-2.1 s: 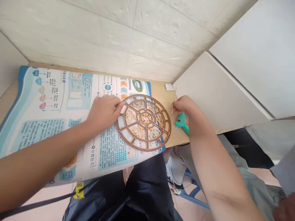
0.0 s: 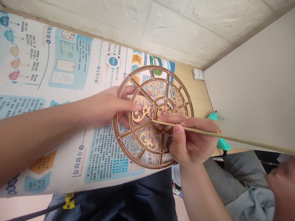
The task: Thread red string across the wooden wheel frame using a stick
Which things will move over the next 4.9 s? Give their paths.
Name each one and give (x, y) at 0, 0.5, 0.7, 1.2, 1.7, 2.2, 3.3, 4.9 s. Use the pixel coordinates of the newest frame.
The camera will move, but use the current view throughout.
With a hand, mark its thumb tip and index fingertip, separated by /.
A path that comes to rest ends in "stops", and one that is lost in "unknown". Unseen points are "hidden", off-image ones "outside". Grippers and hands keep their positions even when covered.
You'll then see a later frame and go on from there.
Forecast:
long thin wooden stick: (224, 138) (215, 139) (213, 138) (211, 135) (208, 135) (207, 135) (220, 137) (192, 122)
right hand: (172, 127)/(177, 126) (166, 127)/(168, 131) (166, 128)/(169, 128) (168, 128)/(176, 125) (170, 127)/(176, 125) (166, 127)/(171, 125) (173, 135)/(188, 126) (153, 131)/(168, 114)

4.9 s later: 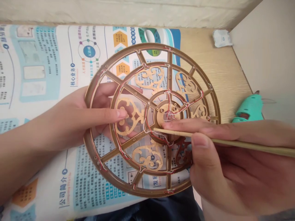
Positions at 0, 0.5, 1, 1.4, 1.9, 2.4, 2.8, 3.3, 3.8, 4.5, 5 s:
round wooden wheel frame with red string: (156, 119) (156, 120) (157, 121) (151, 124) (151, 129) (151, 126) (151, 126) (159, 128) (165, 126) stops
long thin wooden stick: hidden (221, 142) (174, 107) (150, 90) (152, 99) (139, 104) (149, 106) (154, 123) (142, 117) (145, 116) hidden
right hand: (140, 158)/(163, 125) (184, 136)/(195, 128) unknown

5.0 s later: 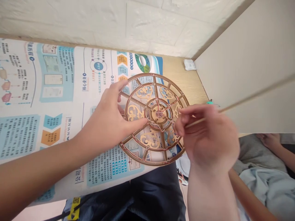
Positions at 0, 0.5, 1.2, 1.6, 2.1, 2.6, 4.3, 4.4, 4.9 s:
round wooden wheel frame with red string: (155, 118) (151, 115) (149, 114) stops
long thin wooden stick: (237, 103) (199, 118) (182, 119) (181, 119) (180, 118) (178, 120) (177, 119) (177, 119) (174, 131)
left hand: (145, 119)/(126, 81) (135, 111)/(127, 83) (133, 110)/(127, 84) (132, 110)/(127, 84) (133, 110)/(127, 84) (133, 111)/(126, 84) (129, 112)/(127, 84) stops
right hand: (195, 104)/(176, 115) (183, 116)/(174, 118) (173, 117)/(167, 117) (171, 117)/(165, 117) (172, 116)/(166, 117) (176, 117)/(170, 118) (172, 116)/(166, 118) (171, 116)/(166, 118) (163, 130)/(158, 130)

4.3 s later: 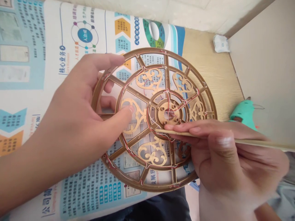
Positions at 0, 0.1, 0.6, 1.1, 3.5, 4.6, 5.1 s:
round wooden wheel frame with red string: (158, 118) (158, 118) (157, 118) (158, 117) (171, 124) (171, 121) (170, 121)
long thin wooden stick: (225, 140) (225, 140) (219, 168) (221, 155) (219, 127) (219, 166) (214, 161)
left hand: (127, 112)/(126, 63) (126, 112)/(126, 63) (129, 111)/(125, 61) (129, 111)/(125, 61) (146, 126)/(149, 133) (145, 125)/(151, 131) (145, 126)/(151, 131)
right hand: (207, 129)/(198, 132) (204, 128)/(196, 132) (189, 156)/(178, 152) (227, 149)/(198, 148) (208, 141)/(199, 125) (179, 147)/(180, 165) (179, 144)/(175, 161)

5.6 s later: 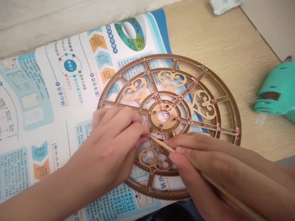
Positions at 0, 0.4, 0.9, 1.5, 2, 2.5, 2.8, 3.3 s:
round wooden wheel frame with red string: (167, 123) (168, 123) (167, 125) (165, 127) (165, 127) (160, 133) (153, 138) (148, 141)
long thin wooden stick: (206, 178) (228, 157) (234, 146) (249, 154) hidden hidden hidden hidden
left hand: (138, 133)/(147, 138) (139, 135)/(146, 136) (133, 134)/(149, 127) (136, 134)/(150, 137) (138, 130)/(142, 134) (128, 131)/(134, 122) (124, 131)/(128, 120) (144, 161)/(145, 142)
right hand: (169, 154)/(169, 176) (175, 136)/(189, 162) (188, 127)/(183, 140) (181, 132)/(180, 149) (184, 135)/(181, 148) (174, 144)/(170, 131) unknown

